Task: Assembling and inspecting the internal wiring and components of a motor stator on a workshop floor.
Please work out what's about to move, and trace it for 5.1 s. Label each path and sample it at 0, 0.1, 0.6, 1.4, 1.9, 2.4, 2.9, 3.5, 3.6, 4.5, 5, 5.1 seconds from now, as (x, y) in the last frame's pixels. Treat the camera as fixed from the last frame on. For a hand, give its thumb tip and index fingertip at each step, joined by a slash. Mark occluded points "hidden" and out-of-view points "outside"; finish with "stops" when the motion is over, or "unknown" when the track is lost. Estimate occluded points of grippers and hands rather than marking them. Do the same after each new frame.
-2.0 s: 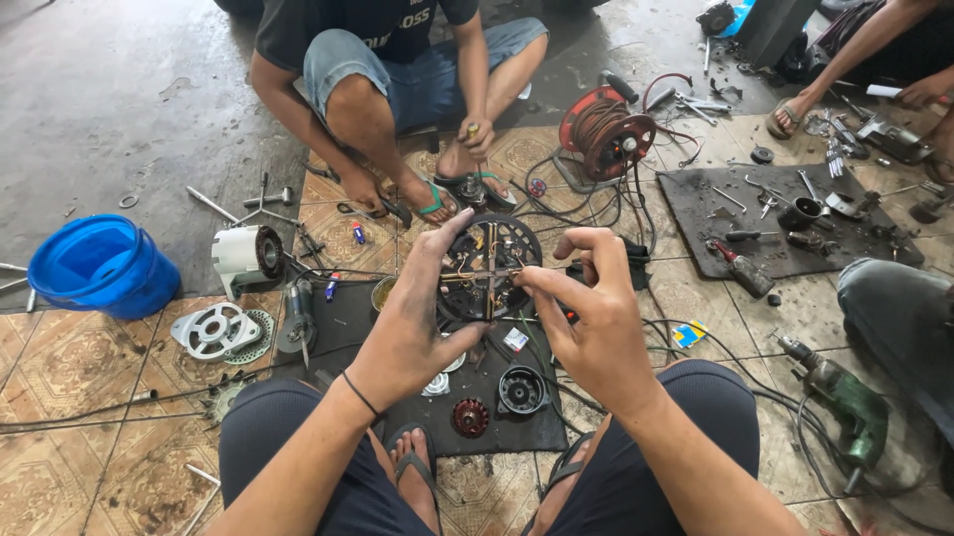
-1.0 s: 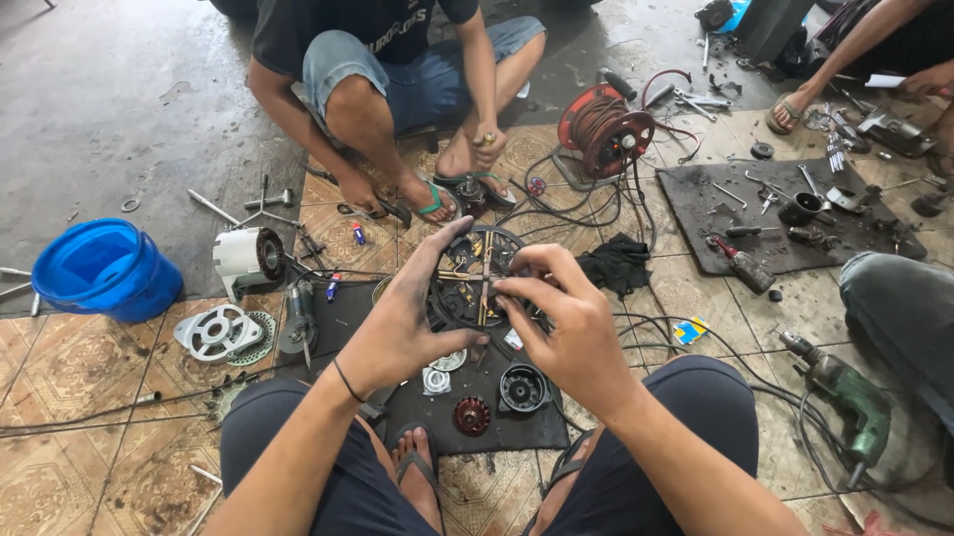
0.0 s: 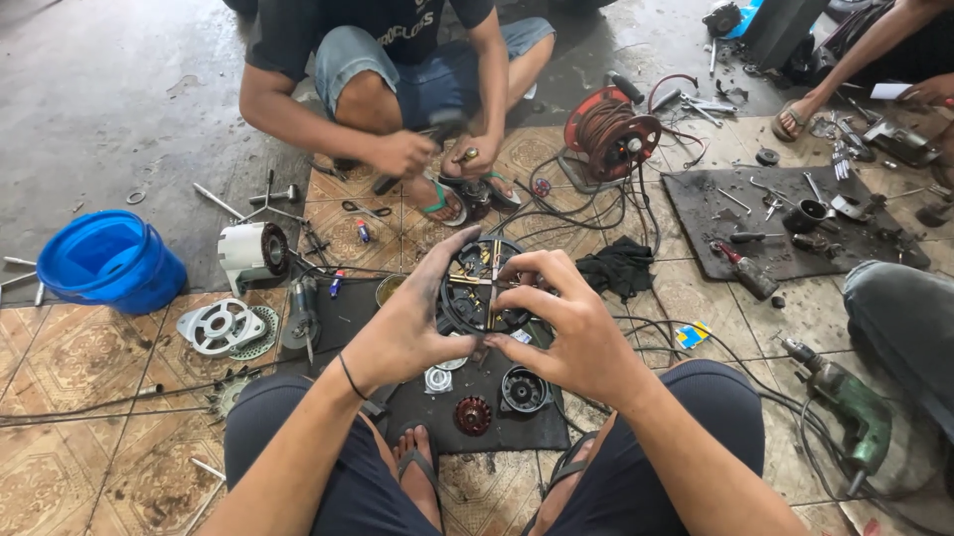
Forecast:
round black motor brush holder plate with brass contacts: (486, 289) (486, 288) (495, 273) (500, 277) (495, 279) (498, 280) (498, 290) (490, 295) (490, 296) (486, 329) (483, 345) (484, 352)
left hand: (486, 345)/(474, 223) (491, 342)/(476, 223) (479, 329)/(480, 209) (480, 333)/(491, 222) (480, 335)/(490, 220) (472, 333)/(492, 230) (474, 338)/(498, 239) (465, 341)/(493, 243) (464, 343)/(492, 246) (469, 379)/(490, 278) (460, 396)/(490, 287) (462, 407)/(495, 295)
right hand: (492, 335)/(493, 309) (493, 333)/(493, 304) (489, 308)/(504, 273) (493, 289)/(503, 288) (500, 288)/(506, 287) (517, 298)/(518, 294) (516, 303)/(517, 303) (514, 315)/(507, 298) (515, 317)/(508, 298) (513, 337)/(497, 347) (508, 354)/(475, 351) (509, 355)/(476, 367)

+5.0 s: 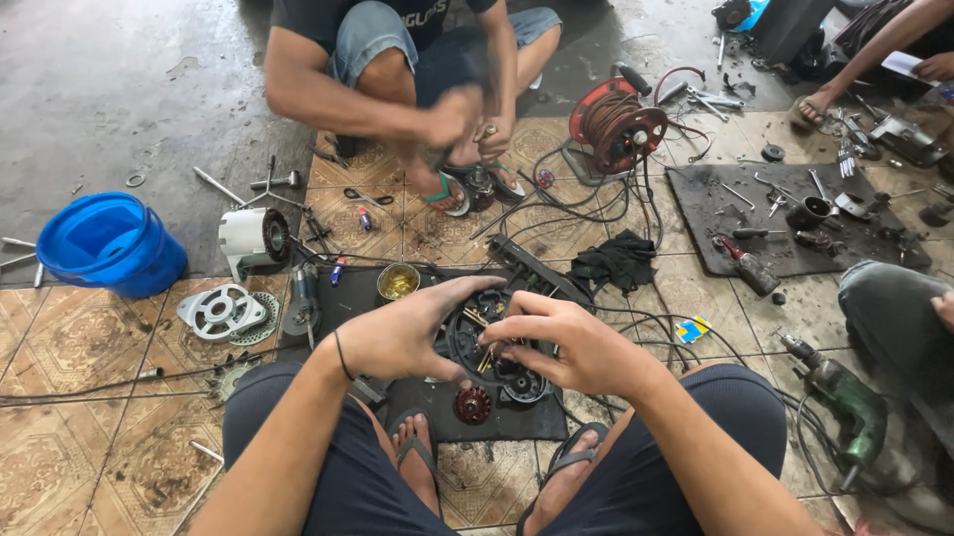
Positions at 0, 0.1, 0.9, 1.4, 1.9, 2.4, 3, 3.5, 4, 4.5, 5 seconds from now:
round black motor brush holder plate with brass contacts: (487, 337) (489, 344) (495, 369) (495, 370) (493, 372) (490, 372) (491, 370) (490, 369) (493, 360) (490, 353) (489, 346)
left hand: (463, 388)/(495, 278) (466, 399)/(500, 286) (463, 421)/(511, 312) (458, 420)/(507, 316) (454, 422)/(506, 319) (455, 422)/(502, 317) (462, 421)/(504, 315) (461, 419)/(500, 313) (459, 411)/(498, 306) (462, 403)/(493, 299) (464, 396)/(492, 291)
right hand: (513, 346)/(480, 343) (514, 347)/(481, 359) (507, 372)/(484, 382) (502, 375)/(492, 384) (502, 379)/(491, 381) (500, 372)/(494, 377) (500, 370)/(498, 377) (499, 368)/(491, 373) (502, 358)/(492, 365) (501, 354)/(494, 360) (497, 353)/(494, 354)

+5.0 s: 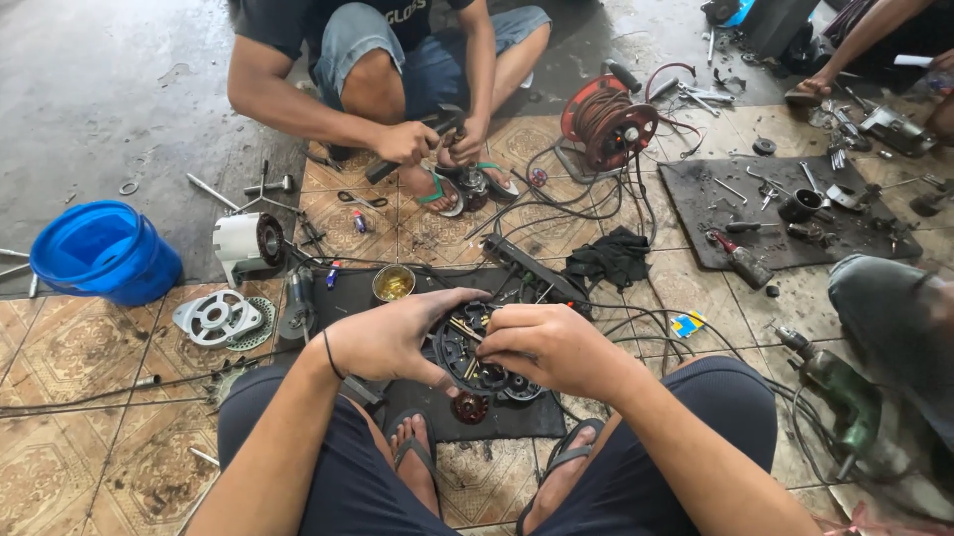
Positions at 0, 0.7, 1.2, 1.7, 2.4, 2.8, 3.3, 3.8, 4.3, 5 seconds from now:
round black motor brush holder plate with brass contacts: (480, 345) (479, 330) (476, 311) (478, 281) (474, 263) (476, 268) (484, 272) (501, 257) (495, 263) (502, 258)
left hand: (456, 396)/(482, 290) (456, 386)/(475, 278) (461, 369)/(476, 256) (465, 332)/(464, 225) (473, 315)/(453, 207) (467, 318)/(458, 211) (468, 326)/(478, 222) (479, 295)/(492, 226) (512, 305)/(469, 244) (495, 292)/(480, 262)
right hand: (488, 352)/(484, 353) (492, 341)/(485, 341) (487, 332)/(483, 328) (492, 299)/(489, 297) (491, 293)/(489, 290) (490, 286)/(487, 281) (493, 294)/(491, 291) (510, 284)/(505, 284) (518, 285)/(511, 286) (533, 268)/(530, 268)

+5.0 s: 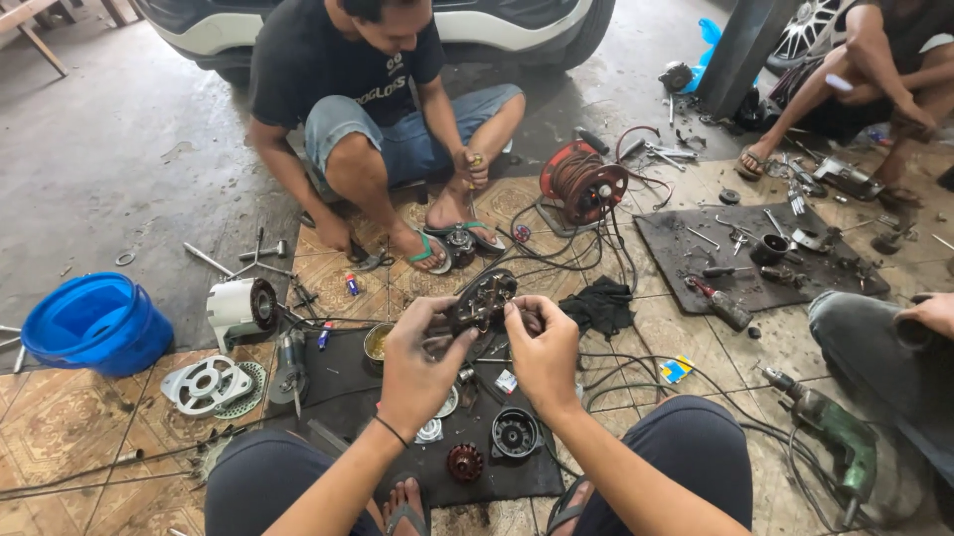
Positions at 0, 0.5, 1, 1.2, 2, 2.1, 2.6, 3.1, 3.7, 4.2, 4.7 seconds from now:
round black motor brush holder plate with brass contacts: (481, 302) (483, 299) (477, 298) (474, 298) (468, 300) (468, 301) (465, 301) (463, 305) (440, 327) (432, 343) (433, 348)
left hand: (475, 334)/(461, 306) (468, 328)/(459, 307) (455, 325)/(445, 298) (452, 325)/(444, 297) (445, 325)/(434, 294) (441, 325)/(432, 292) (439, 326)/(431, 293) (436, 327)/(429, 295) (405, 330)/(406, 301) (399, 340)/(400, 306) (400, 343)/(404, 313)
right hand: (510, 310)/(508, 311) (508, 307)/(506, 309) (512, 304)/(511, 304) (510, 304)/(511, 306) (511, 310)/(507, 313) (512, 310)/(508, 313) (513, 313)/(510, 314) (512, 316)/(510, 318) (492, 342)/(484, 346) (475, 364)/(477, 375) (472, 376)/(479, 384)

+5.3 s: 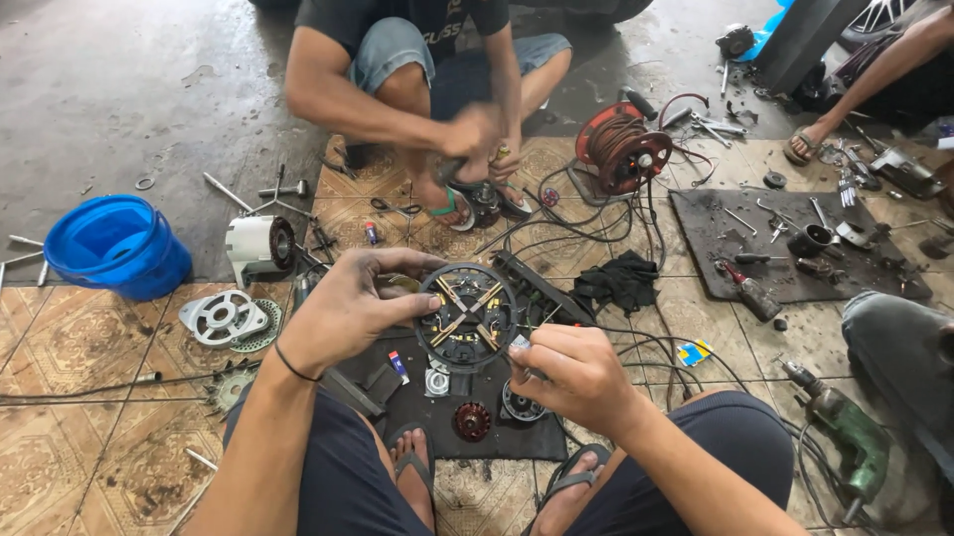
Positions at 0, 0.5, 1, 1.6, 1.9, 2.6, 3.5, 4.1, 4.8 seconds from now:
round black motor brush holder plate with brass contacts: (467, 313) (475, 311) (467, 306) (467, 291) (469, 289) (472, 289) (484, 310) (484, 333) (473, 329)
left hand: (435, 309)/(440, 272) (438, 314)/(443, 267) (428, 308)/(434, 263) (431, 296)/(432, 244) (437, 295)/(432, 242) (438, 300)/(433, 243) (459, 312)/(468, 267) (456, 325)/(468, 286) (456, 326)/(464, 283)
right hand: (511, 350)/(521, 365) (514, 345)/(521, 360) (513, 344)/(519, 356) (517, 325)/(525, 329) (520, 322)/(527, 327) (523, 320)/(531, 324) (510, 308)/(506, 304) (521, 338)/(512, 334) (513, 344)/(509, 341)

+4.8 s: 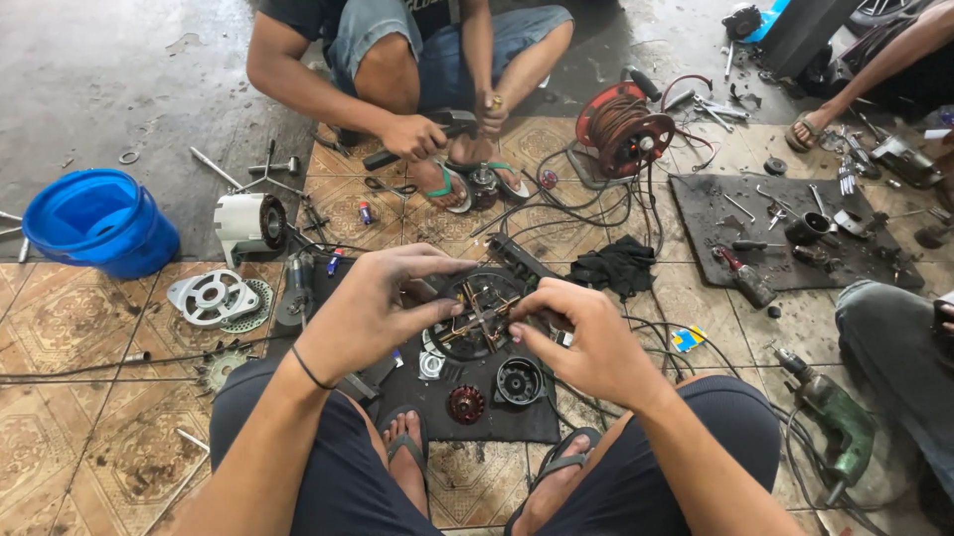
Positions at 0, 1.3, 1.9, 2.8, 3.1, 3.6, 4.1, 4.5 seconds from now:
round black motor brush holder plate with brass contacts: (479, 314) (478, 314) (484, 308) (484, 314) (486, 311) (485, 292) (481, 286) (483, 273)
left hand: (461, 310)/(469, 266) (458, 317)/(470, 275) (462, 312)/(472, 270) (464, 320)/(480, 284) (469, 320)/(482, 280) (462, 307)/(475, 260) (461, 295)/(469, 250) (468, 286)/(472, 239)
right hand: (519, 329)/(515, 326) (520, 346)/(513, 340) (511, 336)/(500, 328) (511, 355)/(500, 343) (508, 348)/(505, 338) (511, 322)/(508, 318) (508, 313)/(501, 307) (533, 297)/(518, 295)

